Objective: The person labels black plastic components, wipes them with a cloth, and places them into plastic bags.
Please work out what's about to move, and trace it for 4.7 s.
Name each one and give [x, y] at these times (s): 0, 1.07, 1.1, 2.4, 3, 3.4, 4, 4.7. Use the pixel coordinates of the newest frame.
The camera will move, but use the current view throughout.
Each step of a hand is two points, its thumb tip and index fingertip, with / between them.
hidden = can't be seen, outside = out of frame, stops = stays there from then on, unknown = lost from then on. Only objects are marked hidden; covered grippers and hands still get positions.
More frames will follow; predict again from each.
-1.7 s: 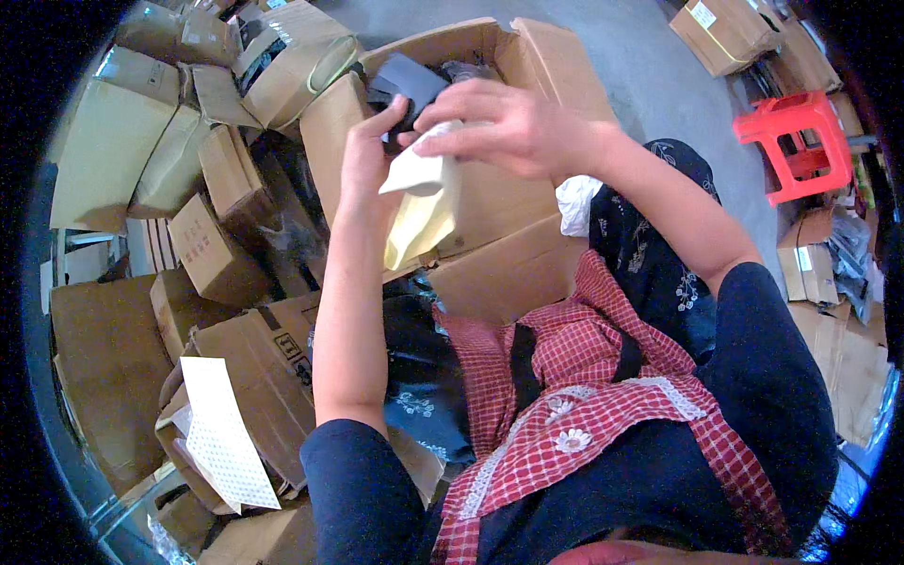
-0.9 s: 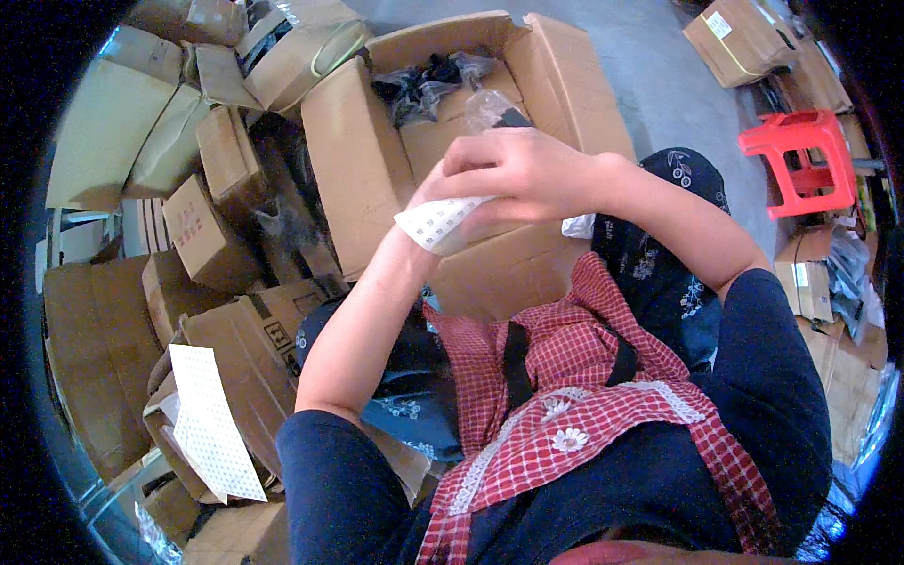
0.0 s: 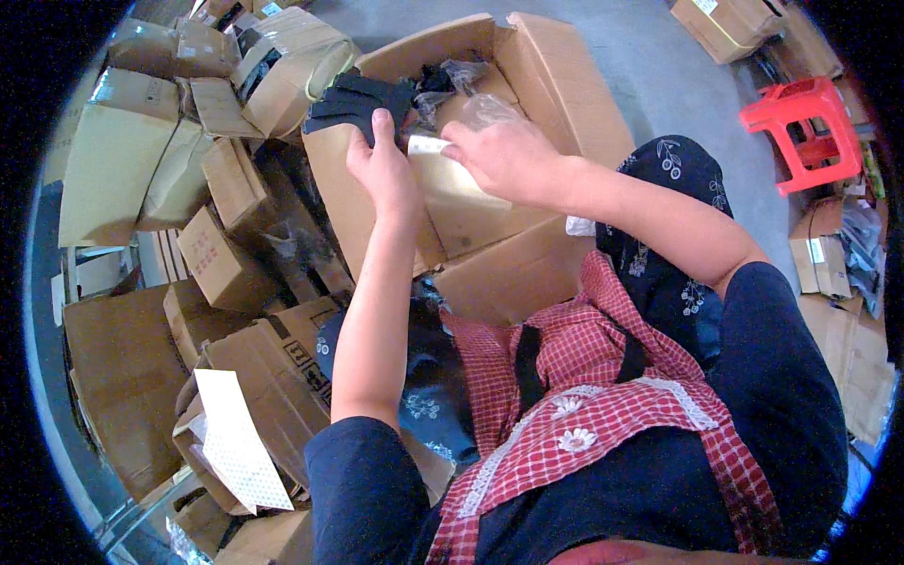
stack of black T-shaped plastic components: [362, 103] [370, 94] [369, 94] [390, 86] [388, 87] [393, 83] [399, 91] [447, 99]
sticker sheet with yellow backing: [455, 181] [477, 188] [474, 188] [473, 193] [473, 195] [481, 191] [475, 208] [478, 223]
left hand: [377, 108]/[386, 107] [393, 108]/[398, 118] [393, 108]/[399, 117] [418, 103]/[414, 127] [417, 108]/[412, 116] [420, 105]/[418, 113] [420, 109]/[419, 121] [469, 125]/[466, 120]
right hand: [451, 151]/[461, 146] [437, 157]/[452, 145] [436, 154]/[453, 143] [443, 148]/[449, 136] [443, 149]/[449, 134] [442, 164]/[447, 142] [449, 161]/[443, 150] [485, 100]/[503, 91]

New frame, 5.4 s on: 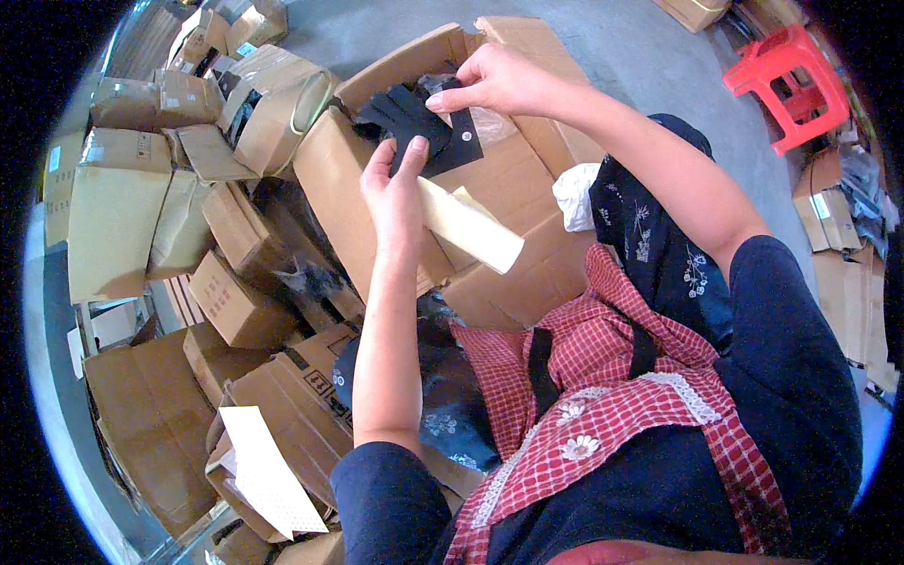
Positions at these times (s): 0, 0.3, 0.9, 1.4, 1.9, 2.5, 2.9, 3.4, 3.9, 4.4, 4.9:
stack of black T-shaped plastic components: [421, 130] [423, 129] [450, 137] [412, 120] [348, 120] [352, 114] [376, 118] [448, 136] [449, 141] [469, 129] [471, 145]
sticker sheet with yellow backing: [469, 226] [472, 229] [487, 240] [477, 231] [441, 200] [451, 207] [450, 215] [476, 246] [471, 254] [478, 255] [483, 248]
left hand: [423, 140]/[421, 138] [434, 141]/[412, 139] [454, 146]/[442, 145] [431, 135]/[434, 132] [369, 128]/[370, 127] [385, 127]/[383, 133] [400, 136]/[393, 138] [470, 161]/[454, 151] [470, 167]/[453, 161] [473, 151]/[470, 155] [461, 149]/[461, 161]
right hand: [435, 109]/[477, 105] [442, 88]/[461, 76] [457, 118]/[458, 102] [441, 105]/[450, 104] [438, 184]/[430, 176] [436, 186]/[438, 171] [423, 161]/[421, 144] [447, 123]/[448, 118] [458, 143]/[463, 119] [461, 134]/[461, 98] [475, 143]/[487, 104]

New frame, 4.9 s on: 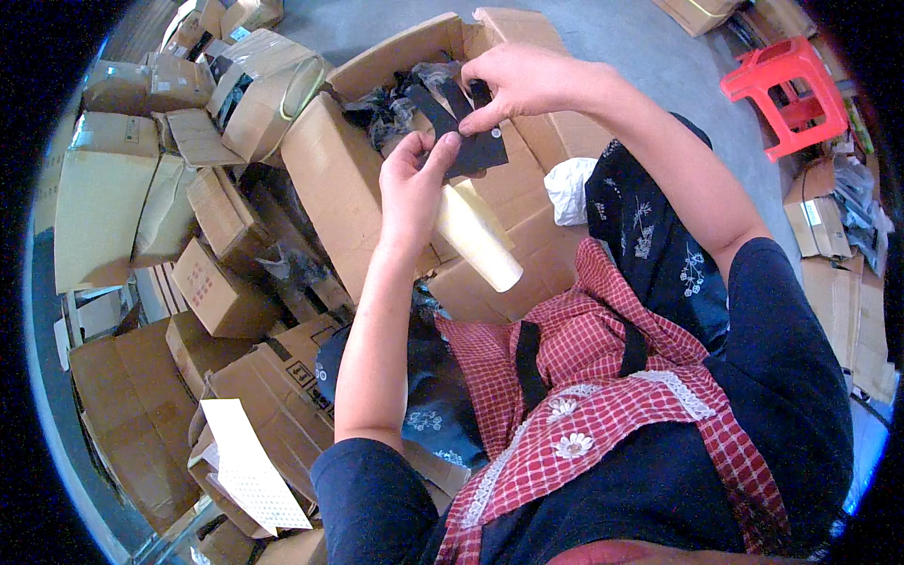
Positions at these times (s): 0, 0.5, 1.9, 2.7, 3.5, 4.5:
stack of black T-shaped plastic components: [465, 134] [480, 151] [410, 97] [430, 144] [411, 130] [405, 143]
sticker sheet with yellow backing: [477, 237] [474, 242] [448, 215] stops
left hand: [455, 137]/[454, 150] [472, 141]/[467, 140] [430, 125]/[418, 122] [384, 127]/[421, 129] [368, 149]/[400, 136] [367, 145]/[393, 138]
right hand: [469, 132]/[482, 93] [460, 127]/[442, 116] [413, 94]/[405, 117] [450, 153]/[429, 135] [452, 82]/[434, 73] [443, 87]/[430, 83]

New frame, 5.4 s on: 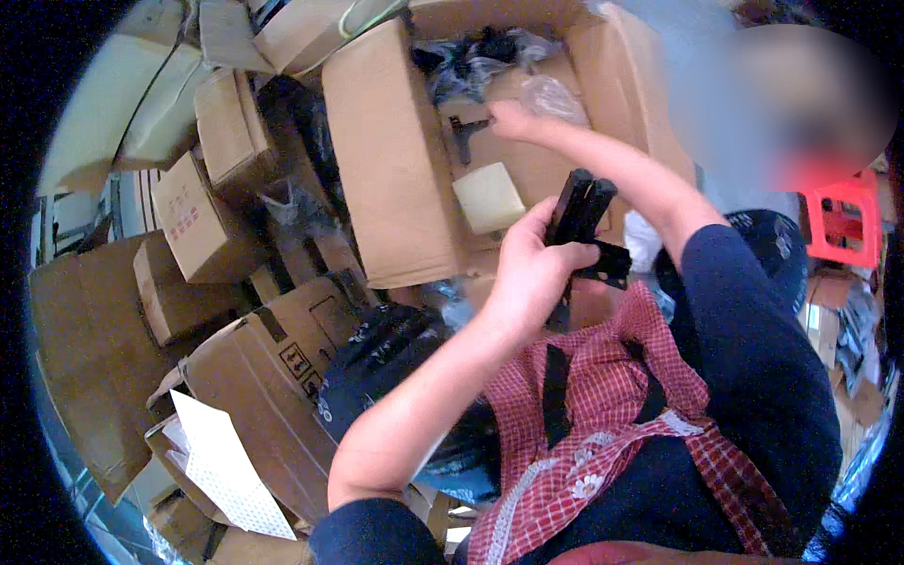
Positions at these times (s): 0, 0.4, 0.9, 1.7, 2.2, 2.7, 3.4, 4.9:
stack of black T-shaped plastic components: [579, 240] [473, 198] [458, 142] [538, 178] [556, 186] [559, 194] [548, 172] outside
single black T-shaped plastic component: [465, 134] [485, 114] [553, 55] [548, 173] [591, 220] [588, 196] hidden hidden
left hand: [591, 250]/[585, 211] [485, 186]/[485, 170] [448, 119]/[463, 117] [513, 138]/[537, 141] [536, 150]/[559, 154] [529, 134]/[559, 131] [551, 176]/[561, 160] [518, 97]/[509, 93]
right hand: [491, 123]/[489, 118] [453, 131]/[467, 126] [608, 27]/[601, 54] [588, 148]/[570, 133] [580, 174]/[565, 147] [556, 144]/[560, 129] [535, 89]/[547, 70] [703, 17]/[686, 38]

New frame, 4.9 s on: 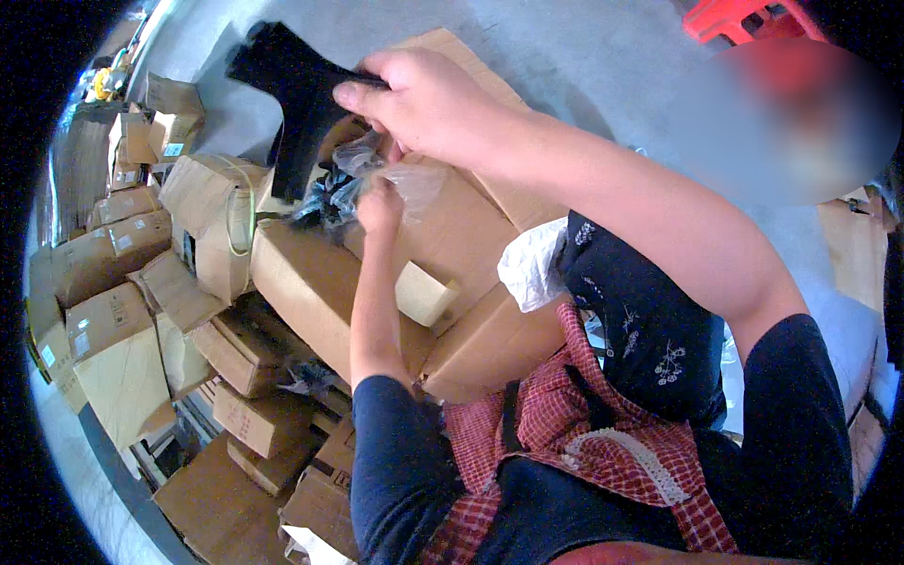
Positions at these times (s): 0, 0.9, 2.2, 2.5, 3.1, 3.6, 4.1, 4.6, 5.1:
stack of black T-shaped plastic components: [299, 88] [310, 24] [264, 286] [272, 308] [295, 307] [361, 319] [377, 336] [339, 313] [339, 304]
clear plastic bag: [410, 189] [289, 161] [343, 301] [352, 361] [350, 313] [379, 332] [390, 332] [354, 306] [355, 297]
left hand: [390, 186]/[383, 186] [297, 182]/[273, 171] [309, 331]/[300, 340] [305, 341]/[307, 346] [286, 341]/[291, 339] [298, 338]/[300, 337] [297, 335]/[287, 317] [289, 335]/[307, 316] [306, 330]/[312, 319]
right hand: [338, 90]/[367, 116] [347, 31]/[366, 57] [283, 280]/[306, 284] [297, 312]/[305, 287] [310, 296]/[306, 267] [365, 309]/[360, 286] [378, 318]/[361, 311] [355, 298]/[348, 296] [361, 293]/[353, 281]

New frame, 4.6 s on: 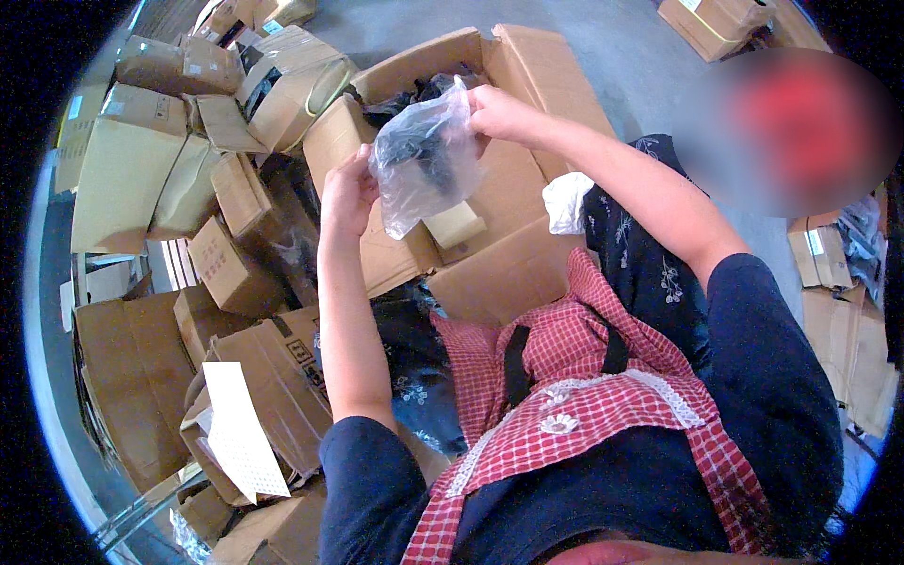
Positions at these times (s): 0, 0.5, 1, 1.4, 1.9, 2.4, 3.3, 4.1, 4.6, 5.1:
stack of black T-shaped plastic components: [421, 144] [429, 134] [436, 153] [433, 163] [426, 166] [462, 142] [483, 167] [514, 109] [728, 222] [689, 364]
clear plastic bag: [424, 160] [430, 151] [440, 165] [436, 165] [430, 171] [455, 152] [475, 169] [506, 99] [726, 222] [689, 364]
left hand: [360, 144]/[381, 143] [383, 144]/[391, 140] [444, 137]/[460, 130] [412, 135]/[465, 127] [409, 152]/[448, 140] [399, 140]/[451, 134] [430, 137]/[431, 127] [392, 118]/[391, 111] [406, 208]/[409, 205] [399, 238]/[397, 234]
right hand: [451, 131]/[442, 130] [459, 128]/[451, 124] [456, 145]/[441, 138] [449, 132]/[445, 101] [471, 117]/[466, 116] [461, 117]/[454, 117] [445, 134]/[433, 132] [499, 57]/[505, 68] [746, 234]/[741, 234] [717, 348]/[713, 354]

